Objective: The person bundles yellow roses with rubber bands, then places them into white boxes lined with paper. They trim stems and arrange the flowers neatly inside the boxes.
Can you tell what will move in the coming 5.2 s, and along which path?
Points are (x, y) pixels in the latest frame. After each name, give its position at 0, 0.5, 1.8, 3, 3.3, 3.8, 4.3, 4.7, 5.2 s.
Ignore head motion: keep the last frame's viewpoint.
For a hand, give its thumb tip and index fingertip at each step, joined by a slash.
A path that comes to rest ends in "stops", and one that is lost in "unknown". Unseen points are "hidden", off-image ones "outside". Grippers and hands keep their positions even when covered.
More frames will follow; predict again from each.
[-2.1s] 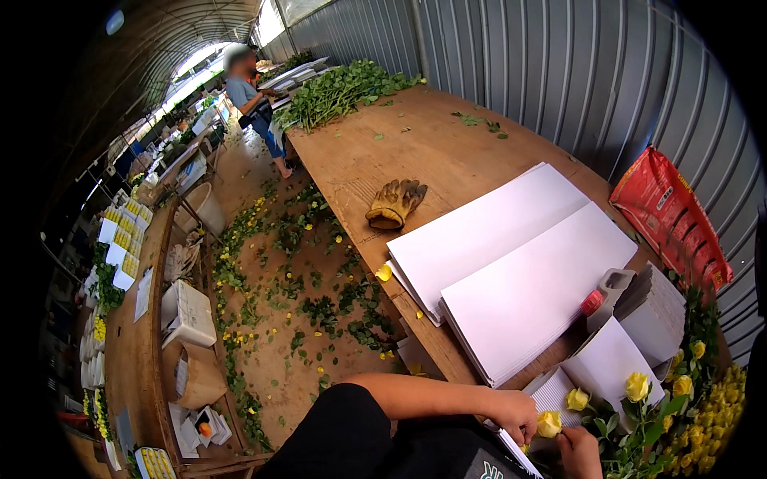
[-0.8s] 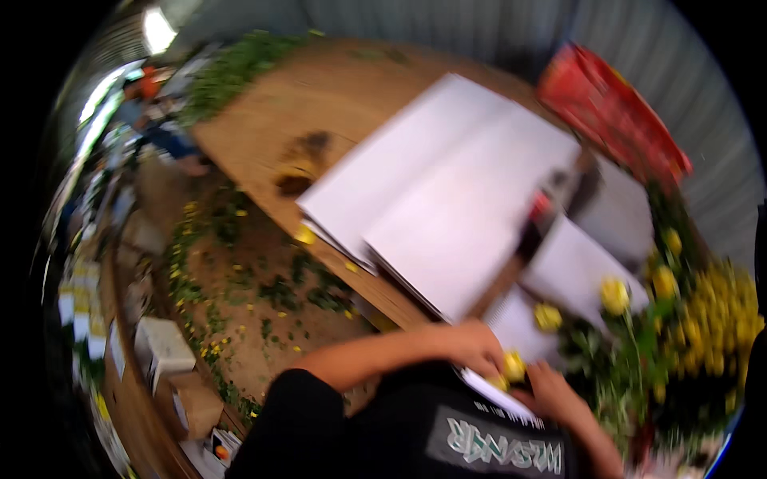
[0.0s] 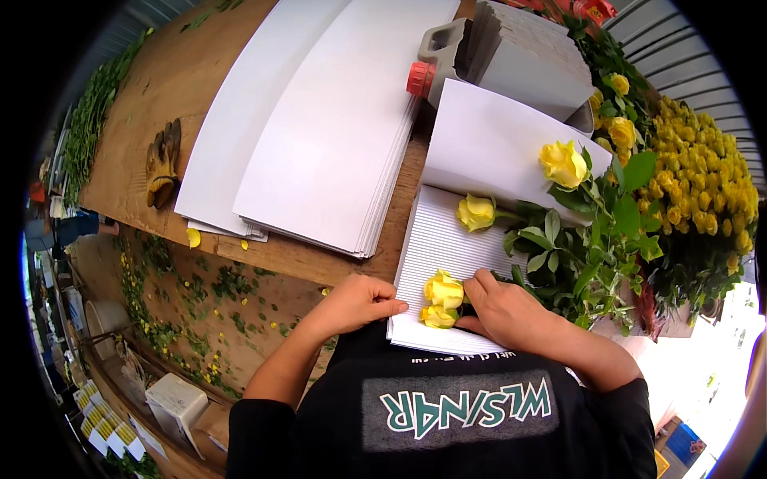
yellow rose with leafy stem: (443, 290) (448, 288) (437, 302) (454, 299) hidden hidden hidden hidden (421, 292)
large yellow rose with leafy stem: (563, 164) (563, 164) (575, 193) (448, 261) (451, 261) (443, 260) (441, 260) (448, 259) (456, 275)
yellow rose with leafy stem: hidden hidden hidden hidden (679, 263) (632, 247) (684, 284) (705, 293) (466, 247)
left hand: (404, 307)/(387, 312) (402, 300)/(384, 312) (491, 352)/(460, 313) (475, 357)/(472, 311) (460, 352)/(459, 302) (450, 341)/(456, 302) (444, 347)/(450, 306) (454, 347)/(453, 306) (501, 363)/(462, 315)
right hand: (462, 324)/(474, 294) (457, 324)/(471, 294) (591, 212)/(592, 193) (477, 276)/(479, 270) (494, 276)/(491, 260) (638, 262)/(640, 250) (681, 280)/(689, 276) (702, 293)/(709, 286) (501, 268)/(505, 254)

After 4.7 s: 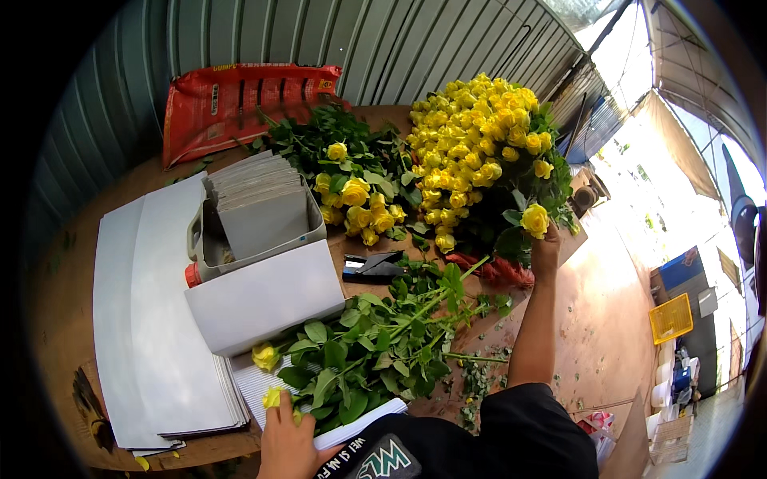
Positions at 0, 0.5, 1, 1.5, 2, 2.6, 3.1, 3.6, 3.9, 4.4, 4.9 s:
yellow rose with leafy stem: (535, 220) (272, 385) (269, 370) (271, 373) (272, 379) (274, 386) (275, 385) (278, 386) hidden hidden hidden
folded white corrugated paper sheet: (360, 424) (360, 424) (360, 424) (360, 424) (360, 424) (360, 424) (346, 436) (361, 467) (309, 377) (305, 377) (300, 363)
left hand: (334, 449)/(307, 423) (371, 438)/(323, 424) (321, 401)/(296, 382) (308, 399)/(297, 385) (286, 382)/(285, 368) (299, 406)/(281, 365) (299, 429)/(278, 366) (287, 410)/(273, 362) (280, 395)/(275, 380) (271, 411)/(254, 381) (346, 449)/(312, 398)
right hand: (530, 225)/(532, 212) (307, 381)/(300, 372) (313, 369)/(307, 365) (291, 340)/(290, 336) (295, 351)/(294, 348) (335, 416)/(323, 406) (408, 422)/(426, 387) (433, 430)/(442, 350) (350, 351)/(365, 331) (342, 352)/(370, 330) (348, 331)/(366, 324)

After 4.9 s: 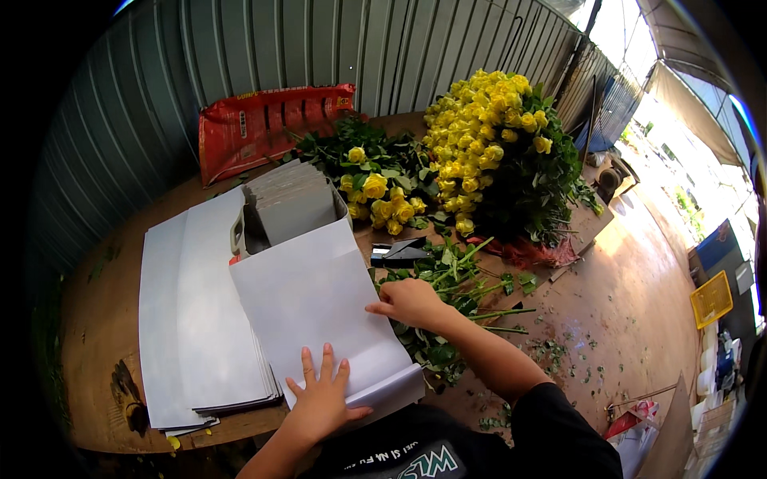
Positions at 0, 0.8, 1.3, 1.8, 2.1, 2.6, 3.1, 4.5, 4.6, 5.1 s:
pair of yellow roses: hidden (477, 209) (472, 223) (539, 198) (539, 208) (337, 384) (341, 381) (312, 385) stops
pair of yellow roses: hidden hidden hidden hidden hidden hidden hidden hidden (468, 224) (487, 215)
left hand: (371, 415)/(341, 366) (349, 428)/(344, 375) (350, 430)/(345, 376) (354, 426)/(346, 375) (371, 414)/(349, 369) (323, 359)/(333, 360) (330, 394)/(331, 362) (329, 399)/(314, 375) stops
right hand: (373, 301)/(392, 296) (492, 212)/(490, 202) (484, 218)/(477, 204) (525, 196)/(528, 181) (517, 201)/(518, 183) (352, 377)/(340, 366) (364, 368)/(339, 354) (410, 230)/(413, 230) (457, 218)/(464, 218) (494, 215)/(492, 202)

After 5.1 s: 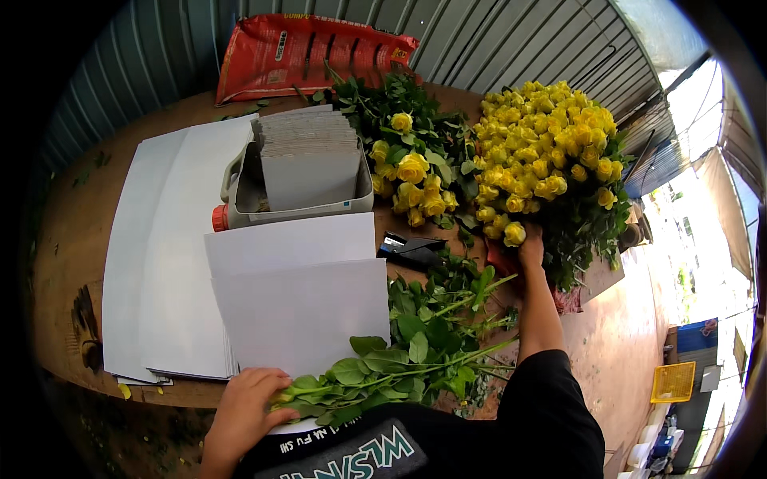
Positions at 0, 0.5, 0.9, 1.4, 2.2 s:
pair of yellow roses: (280, 398) (278, 390) (281, 383) (289, 397) (272, 382)
pair of yellow roses: (513, 235) (567, 235) (611, 283) (290, 352) (276, 349)
left hand: (297, 417)/(286, 387) (294, 409)/(290, 386) (300, 408)/(295, 389) (317, 412)/(306, 399) (299, 395)/(299, 369)
right hand: (520, 238)/(522, 224) (558, 239)/(561, 226) (595, 267)/(600, 248) (324, 364)/(299, 329) (315, 366)/(301, 333)

